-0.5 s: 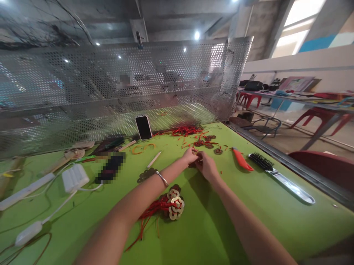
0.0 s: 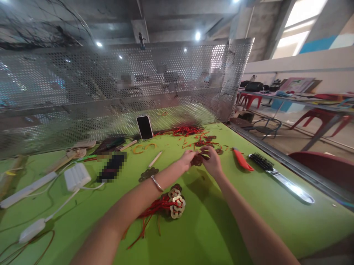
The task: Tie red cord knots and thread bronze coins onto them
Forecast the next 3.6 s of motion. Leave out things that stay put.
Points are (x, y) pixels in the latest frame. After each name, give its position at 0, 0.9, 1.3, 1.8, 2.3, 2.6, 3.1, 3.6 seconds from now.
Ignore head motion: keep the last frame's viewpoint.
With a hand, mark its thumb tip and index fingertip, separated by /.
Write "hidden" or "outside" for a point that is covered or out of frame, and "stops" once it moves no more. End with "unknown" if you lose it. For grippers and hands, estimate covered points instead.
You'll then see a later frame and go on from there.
bunch of bronze coin charms with red cords: (198, 158) (224, 150) (228, 149) (226, 149) (216, 152) (206, 153) (196, 155) (143, 185)
left hand: (198, 149)/(198, 149) (198, 155)/(201, 147) (195, 138)/(195, 135) (200, 140)/(198, 138) (203, 143)/(200, 136) (203, 150)/(206, 142) (199, 151)/(199, 143) (147, 167)/(147, 156)
right hand: (198, 155)/(201, 150) (225, 141)/(223, 143) (229, 140)/(228, 142) (228, 140)/(226, 144) (217, 141)/(210, 144) (206, 150)/(203, 153) (195, 160)/(196, 147) (209, 147)/(203, 144)

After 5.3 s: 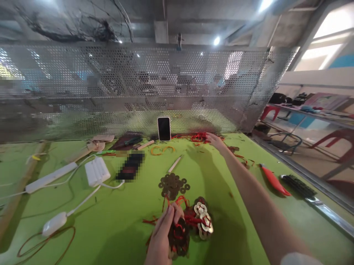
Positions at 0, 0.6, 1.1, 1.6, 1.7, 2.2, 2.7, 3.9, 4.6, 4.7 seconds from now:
bunch of bronze coin charms with red cords: (178, 236) (178, 227) (174, 227) (180, 228) (182, 227) (178, 233) (176, 223) (175, 225) (176, 233) (176, 236)
bronze coin charm with red cord: (233, 149) (229, 152) (229, 161) hidden hidden hidden hidden hidden hidden hidden
bronze coin charm with red cord: (245, 163) (245, 163) (245, 163) (245, 163) (245, 163) (218, 174) (187, 185) hidden hidden hidden
left hand: (176, 213)/(174, 225) (171, 206)/(173, 219) (172, 205)/(173, 205) (194, 230)/(187, 211) (198, 232)/(193, 227) (178, 204)/(181, 203) (172, 198)/(176, 193) (170, 203)/(173, 203) (172, 197)/(170, 214) (173, 198)/(171, 214)
right hand: (206, 140)/(206, 138) (231, 154)/(230, 154) (232, 153)/(230, 149) (188, 226)/(185, 228) (178, 235)/(173, 231) (197, 164)/(200, 164) (187, 181)/(188, 179) (184, 209)/(183, 207) (226, 143)/(227, 140) (227, 142)/(227, 140)

